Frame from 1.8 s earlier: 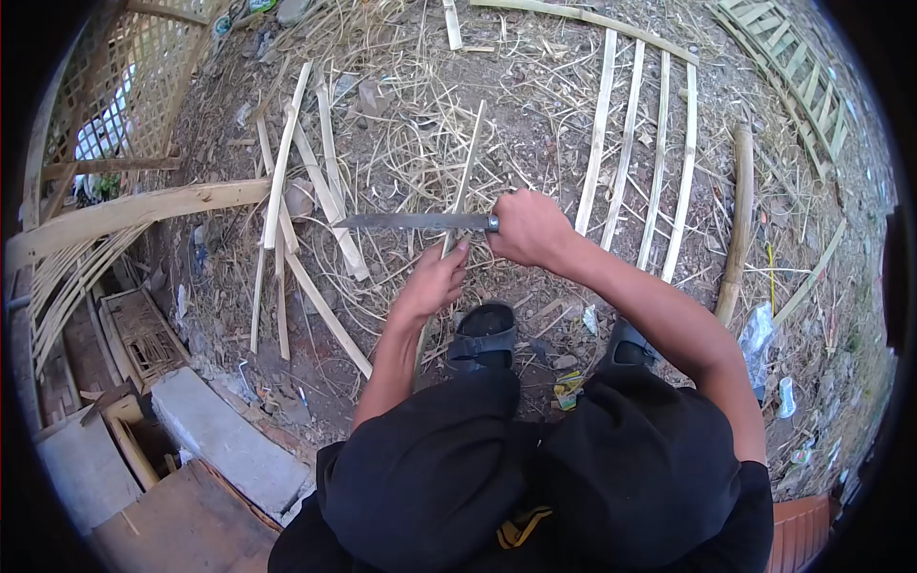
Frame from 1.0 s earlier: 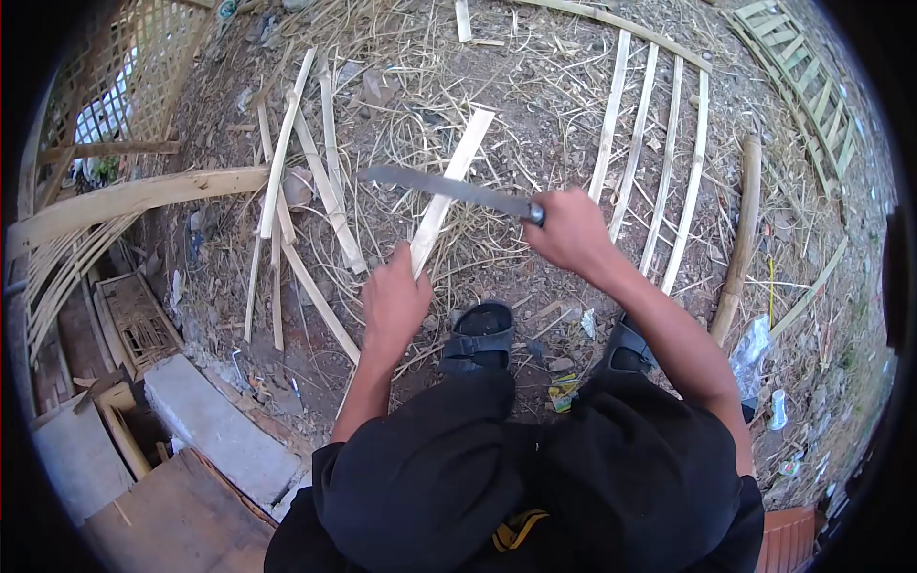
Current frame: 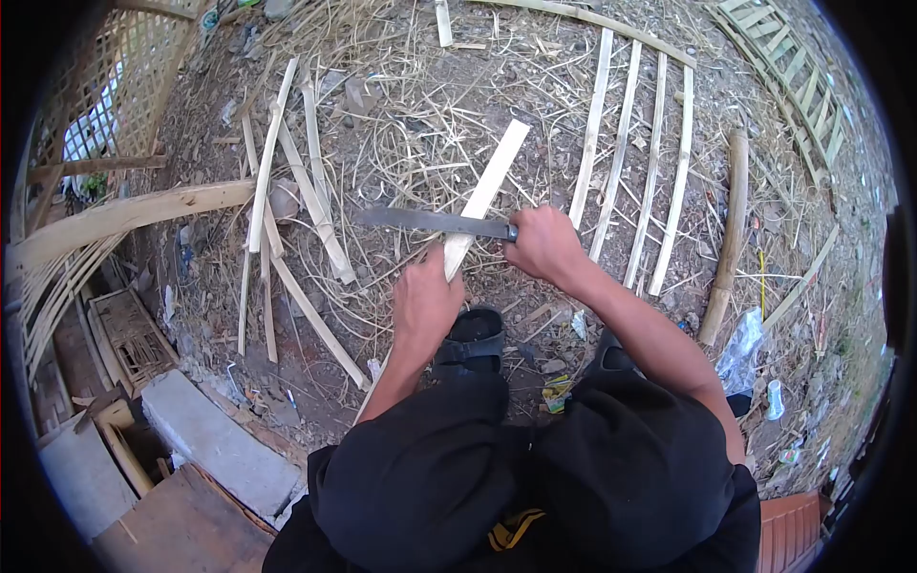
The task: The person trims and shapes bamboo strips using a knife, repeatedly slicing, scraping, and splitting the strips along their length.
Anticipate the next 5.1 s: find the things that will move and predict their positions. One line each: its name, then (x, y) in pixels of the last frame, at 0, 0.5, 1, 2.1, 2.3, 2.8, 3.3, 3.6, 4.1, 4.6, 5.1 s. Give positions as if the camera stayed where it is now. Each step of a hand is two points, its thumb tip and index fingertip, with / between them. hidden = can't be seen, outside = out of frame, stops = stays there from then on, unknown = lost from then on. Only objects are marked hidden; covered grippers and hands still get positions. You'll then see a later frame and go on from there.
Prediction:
long knife with black handle: (461, 225) (497, 210) (476, 193) (515, 200) (711, 116) (458, 229) (507, 201) (546, 126) (512, 193) (512, 216) (551, 208)
pale flat bamboo strip: (449, 268) (436, 297) (429, 283) (432, 317) (366, 367) (412, 302) (433, 315) (398, 333) (366, 213) (449, 135) (406, 140)
left hand: (452, 273)/(436, 259) (444, 305)/(429, 293) (444, 296)/(445, 302) (440, 330)/(430, 327) (377, 373)/(371, 371) (434, 306)/(420, 300) (461, 319)/(440, 311) (420, 341)/(398, 340) (391, 241)/(380, 204) (482, 231)/(488, 222) (377, 231)/(372, 206)
right hand: (515, 238)/(522, 236) (549, 216)/(556, 211) (532, 213)/(537, 212) (563, 206)/(572, 202) (700, 125)/(705, 142) (512, 253)/(519, 254) (554, 226)/(559, 227) (573, 166)/(581, 170) (520, 246)/(545, 251) (505, 238)/(489, 254) (539, 247)/(550, 268)

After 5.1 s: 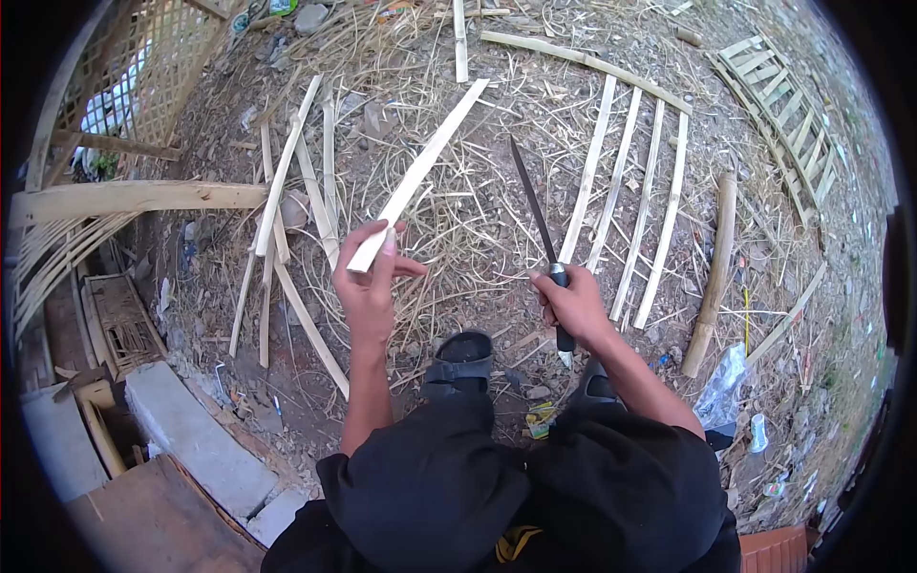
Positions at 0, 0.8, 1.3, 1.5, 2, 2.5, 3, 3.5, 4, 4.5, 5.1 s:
long knife with black handle: (546, 239) (520, 132) (508, 104) (505, 100) (523, 55) (514, 7) (486, 25) (482, 81) (481, 37) (474, 1) (504, 94)
pale flat bamboo strip: (423, 165) (486, 96) (502, 63) (508, 63) (531, 64) (512, 18) outside outside outside hidden hidden
left hand: (388, 243)/(385, 220) outside/(424, 3) outside outside unknown
right hand: (532, 274)/(541, 294) (529, 212)/(548, 222) (532, 191)/(552, 183) (521, 178)/(542, 175) (539, 112)/(560, 127) (518, 48)/(538, 73) (505, 82)/(528, 89) (506, 130)/(525, 128) (502, 94)/(528, 106) (495, 69)/(522, 86) (517, 145)/(534, 153)

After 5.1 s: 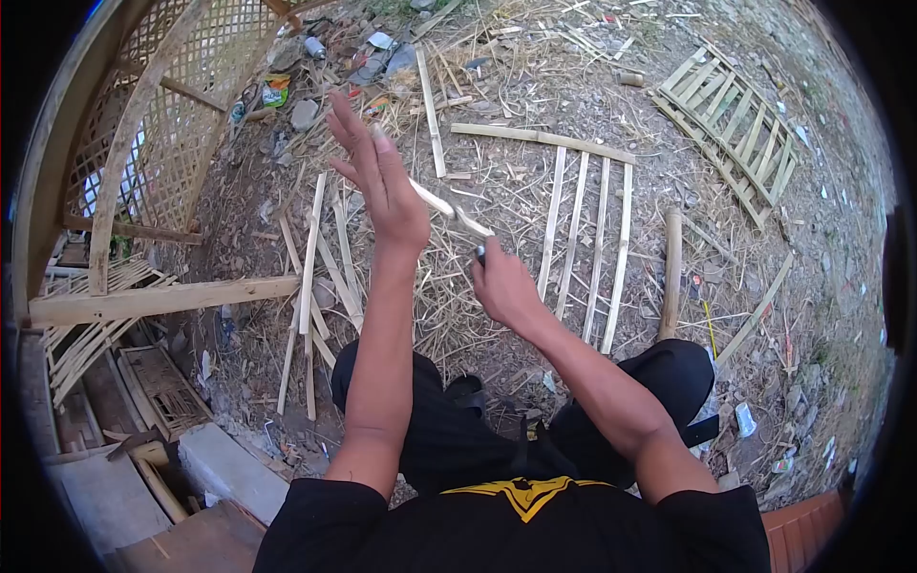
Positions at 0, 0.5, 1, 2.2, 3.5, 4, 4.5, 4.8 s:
long knife with black handle: (464, 225) (429, 217) (450, 224) (433, 214) (432, 211) (457, 220) (456, 219) (453, 212)
pale flat bamboo strip: hidden (425, 196) (433, 198) (457, 199) (458, 204) (452, 202) (447, 199) (443, 197)
right hand: (475, 261)/(489, 261) (438, 259)/(462, 269) (452, 265)/(467, 267) (453, 263)/(468, 254) (454, 269)/(467, 261) (462, 253)/(478, 257) (467, 244)/(482, 251) (462, 237)/(479, 240)

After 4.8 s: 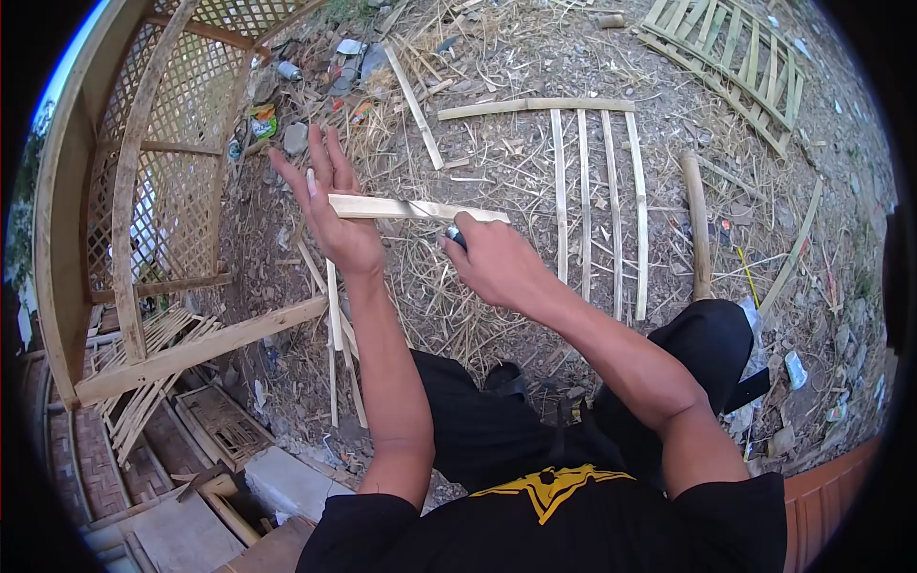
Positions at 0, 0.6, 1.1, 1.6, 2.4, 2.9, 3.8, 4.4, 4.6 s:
left hand: (311, 179)/(275, 152) (326, 177)/(286, 141) (333, 181)/(297, 135) (340, 181)/(297, 133) (328, 170)/(312, 124) (297, 185)/(333, 161) (314, 222)/(350, 214) (319, 215)/(359, 211) (316, 212)/(359, 202)
right hand: (447, 241)/(468, 238) (463, 242)/(479, 239) (457, 245)/(474, 243) (454, 241)/(470, 246) (436, 241)/(465, 252) (453, 229)/(478, 242) (458, 236)/(482, 249) (469, 236)/(484, 254) (449, 245)/(467, 257)

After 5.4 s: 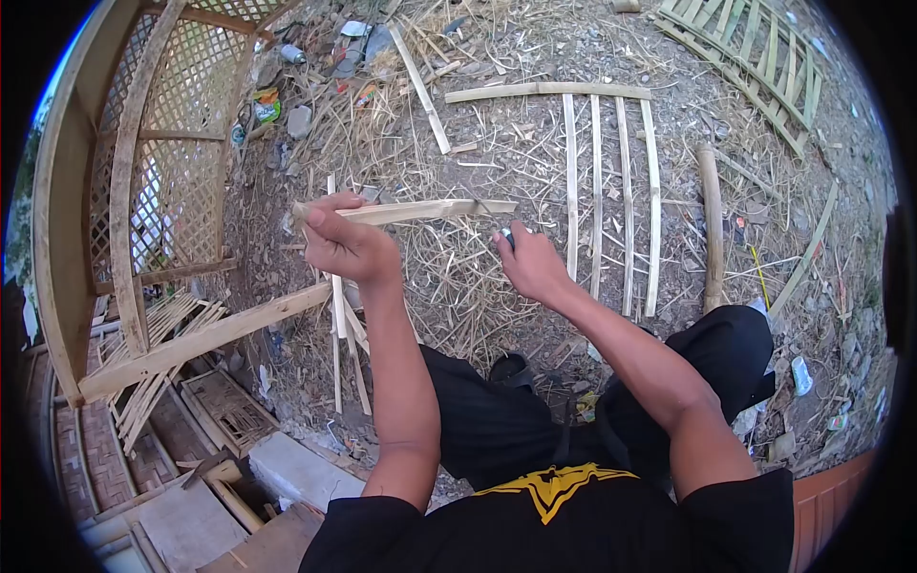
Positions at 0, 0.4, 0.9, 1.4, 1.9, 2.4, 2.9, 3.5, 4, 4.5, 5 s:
long knife with black handle: (491, 216) (505, 227) (501, 229) (473, 233) (493, 248) (484, 259) (515, 218) (401, 249) (420, 244) (450, 239) (437, 234)
pale flat bamboo strip: (415, 211) (418, 212) (415, 212) (402, 226) (381, 266) (335, 338) (309, 304) (409, 259) (398, 251) stops
left hand: (302, 212)/(349, 200) (304, 210)/(349, 201) (299, 210)/(343, 203) (265, 230)/(334, 219) (209, 286)/(285, 271) (150, 471)/(188, 437) (130, 421)/(176, 392) (272, 225)/(316, 237) (272, 231)/(314, 244) (268, 236)/(310, 250) (269, 237)/(310, 253)
right hand: (497, 232)/(514, 239) (511, 242)/(524, 252) (504, 243)/(516, 249) (483, 254)/(499, 261) (499, 262)/(516, 261) (488, 271)/(504, 265) (502, 228)/(518, 233) (416, 267)/(435, 269) (437, 263)/(450, 269) (457, 252)/(472, 268) (445, 241)/(458, 261)

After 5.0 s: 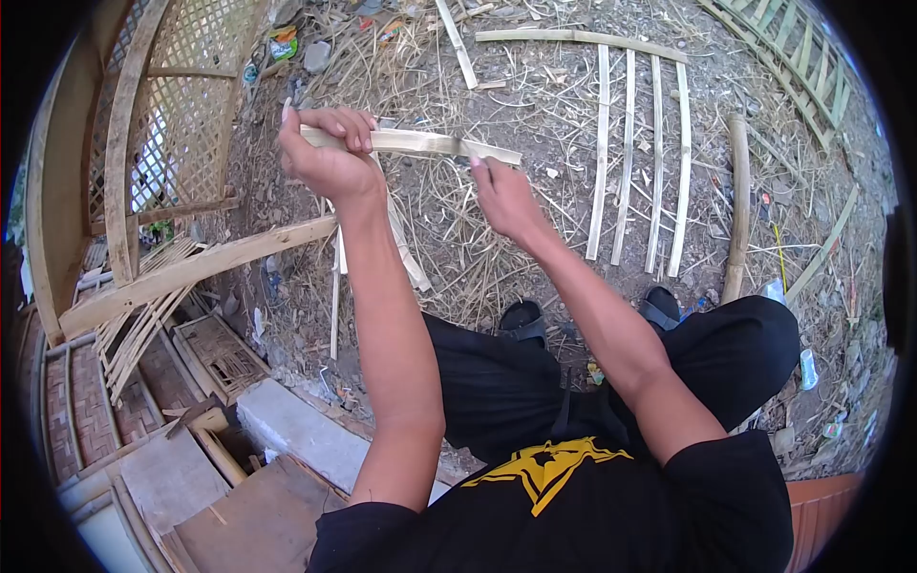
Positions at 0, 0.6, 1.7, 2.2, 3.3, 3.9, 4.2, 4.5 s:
long knife with black handle: (466, 152) (437, 152) (464, 144) (461, 149) (435, 173) (523, 136) (484, 137) (460, 135)
pale flat bamboo strip: (424, 142) (437, 149) (469, 146) (471, 147) (368, 193) (377, 180) (474, 146) (472, 143)
left hand: (283, 118)/(328, 136) (285, 132)/(328, 156) (300, 123)/(346, 156) (304, 125)/(346, 156) (134, 278)/(185, 301) (176, 251)/(222, 250) (285, 128)/(319, 157) (267, 119)/(323, 150)
right hand: (474, 158)/(485, 185) (458, 175)/(466, 191) (486, 171)/(485, 193) (493, 184)/(494, 196) (461, 205)/(466, 214) (530, 154)/(517, 175) (493, 168)/(492, 192) (484, 176)/(486, 197)

